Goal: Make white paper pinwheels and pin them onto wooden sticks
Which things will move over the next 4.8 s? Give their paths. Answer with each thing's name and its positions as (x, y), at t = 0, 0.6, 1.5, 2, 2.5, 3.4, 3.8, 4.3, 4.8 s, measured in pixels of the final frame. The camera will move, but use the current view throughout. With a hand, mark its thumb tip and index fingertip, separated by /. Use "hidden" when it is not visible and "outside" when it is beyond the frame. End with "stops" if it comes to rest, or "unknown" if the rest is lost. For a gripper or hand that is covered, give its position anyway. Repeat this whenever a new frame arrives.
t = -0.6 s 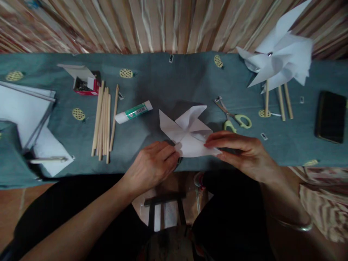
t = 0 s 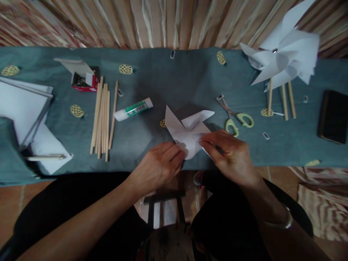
left hand: (183, 160)/(185, 155) (187, 162)/(195, 154) (188, 160)/(195, 153) (188, 158)/(195, 153) (188, 158)/(196, 154) (187, 154)/(195, 152) (165, 134)/(169, 134) (165, 136)/(166, 135) (173, 131)/(171, 122)
right hand: (202, 144)/(199, 145) (194, 140)/(196, 143) (199, 145)/(190, 137) (200, 145)/(192, 137) (198, 144)/(190, 136) (193, 143)/(185, 134) (197, 146)/(183, 133) (194, 147)/(185, 135) (197, 141)/(185, 135)

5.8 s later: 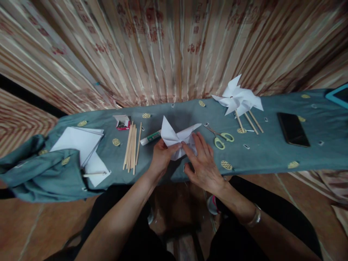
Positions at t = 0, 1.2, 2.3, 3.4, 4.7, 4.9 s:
white paper pinwheel: (179, 140) (182, 149) (173, 157) (80, 135) (75, 131) (77, 130)
left hand: (184, 143)/(179, 138) (182, 151)/(177, 146) (173, 162)/(171, 159) (82, 138)/(81, 135) (76, 133)/(71, 129) (77, 133)/(74, 129)
right hand: (189, 162)/(181, 143) (186, 152)/(187, 141) (171, 161)/(172, 151) (137, 143)/(139, 142) (122, 128)/(120, 123) (120, 128)/(116, 124)

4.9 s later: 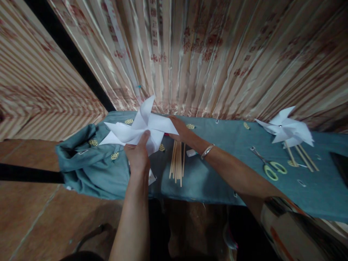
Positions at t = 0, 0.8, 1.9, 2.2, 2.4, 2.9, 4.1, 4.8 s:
white paper pinwheel: (147, 128) (187, 133) (217, 142) (216, 140) (220, 141) (244, 156) (243, 159) (240, 160)
metal thumbtack: hidden hidden (224, 162) (227, 163) (239, 164) (248, 161) (251, 165) (248, 167)
left hand: (149, 130)/(144, 125) (189, 133)/(184, 132) (221, 145)/(215, 140) (221, 143)/(214, 139) (224, 144)/(218, 140) (254, 161)/(248, 155) (253, 165)/(250, 161) (245, 167)/(239, 163)
right hand: (167, 131)/(163, 126) (223, 155)/(221, 158) (227, 165)/(224, 166) (231, 168)/(226, 168) (243, 167)/(239, 168) (250, 162)/(248, 164) (255, 166)/(252, 166) (253, 168)/(248, 168)

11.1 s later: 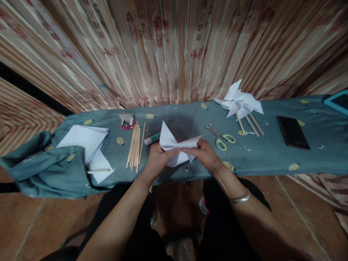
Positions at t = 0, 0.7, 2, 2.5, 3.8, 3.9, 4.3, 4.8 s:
white paper pinwheel: (179, 146) (176, 149) (185, 157) (190, 178) (199, 168) (198, 164) (199, 148) (195, 145)
wooden stick: (142, 143) (142, 143) (158, 139) (184, 173) (188, 173) (185, 171) (180, 170) (177, 170)
left hand: (183, 150)/(179, 144) (181, 152)/(177, 147) (159, 142)/(159, 140) (188, 174)/(186, 176) (190, 174)/(186, 172) (189, 175)/(185, 174) (189, 170)/(188, 170) (187, 168)/(188, 168)
right hand: (181, 150)/(179, 145) (178, 153)/(177, 149) (193, 161)/(190, 156) (201, 171)/(197, 171) (210, 163)/(207, 163) (214, 162)/(211, 160) (203, 148)/(199, 146) (199, 145)/(193, 142)

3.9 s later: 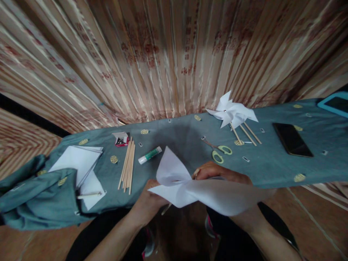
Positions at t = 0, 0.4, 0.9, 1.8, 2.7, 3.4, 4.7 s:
white paper pinwheel: (189, 188) (190, 167) (187, 164) (183, 157) (184, 146) (181, 141) (178, 139)
wooden stick: (179, 193) (174, 192) (171, 192) (173, 185) (175, 171) (175, 166) (174, 166)
metal thumbtack: hidden (193, 167) (189, 163) (185, 157) (185, 146) (182, 140) (178, 138)
left hand: (181, 199)/(178, 197) (182, 193)/(181, 192) (179, 190)/(181, 190) (179, 181)/(180, 176) (177, 181)/(176, 177) (178, 176)/(178, 173) (178, 174)/(178, 172)
right hand: (201, 188)/(199, 185) (193, 169)/(190, 165) (189, 165)/(185, 161) (185, 158)/(184, 155) (192, 148)/(190, 148) (186, 153)/(187, 154) (192, 147)/(191, 147)

